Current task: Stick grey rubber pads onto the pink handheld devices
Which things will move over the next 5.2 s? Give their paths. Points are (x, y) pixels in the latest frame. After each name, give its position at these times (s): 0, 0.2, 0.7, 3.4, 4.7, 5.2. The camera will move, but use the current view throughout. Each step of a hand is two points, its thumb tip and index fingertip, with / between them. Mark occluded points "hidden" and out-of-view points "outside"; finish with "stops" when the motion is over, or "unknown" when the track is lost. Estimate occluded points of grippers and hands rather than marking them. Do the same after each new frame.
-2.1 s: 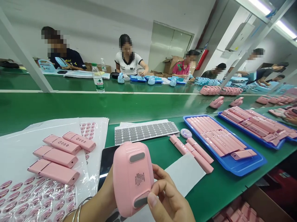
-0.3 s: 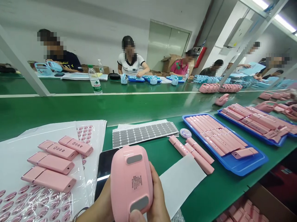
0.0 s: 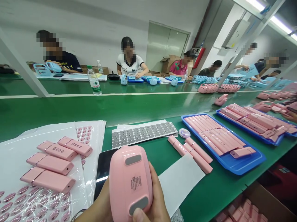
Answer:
pink mini speaker with handle: hidden hidden (129, 170) (130, 89) stops
pink mini speaker with handle: hidden hidden hidden outside hidden (155, 169)

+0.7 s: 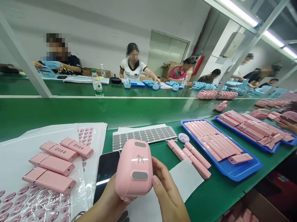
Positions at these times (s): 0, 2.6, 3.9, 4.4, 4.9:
pink mini speaker with handle: (134, 170) (135, 95) stops
pink mini speaker with handle: hidden outside hidden (156, 172) (153, 175)
left hand: (139, 177)/(133, 181) (14, 98)/outside unknown

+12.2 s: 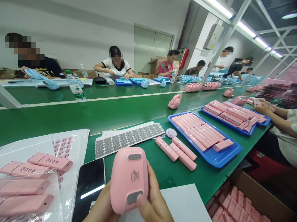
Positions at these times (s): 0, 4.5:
pink mini speaker with handle: (129, 179) (49, 133)
pink stick-shaped microphone: (24, 204) outside
right hand: (140, 190)/(144, 162) outside

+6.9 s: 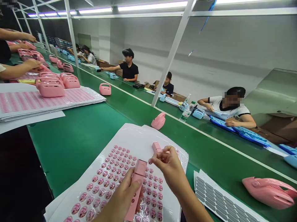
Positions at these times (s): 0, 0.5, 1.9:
small round pink sticker: (150, 162) (144, 172) (144, 172)
right hand: (150, 159)/(159, 154) (149, 169)/(157, 163) (149, 170)/(155, 168)

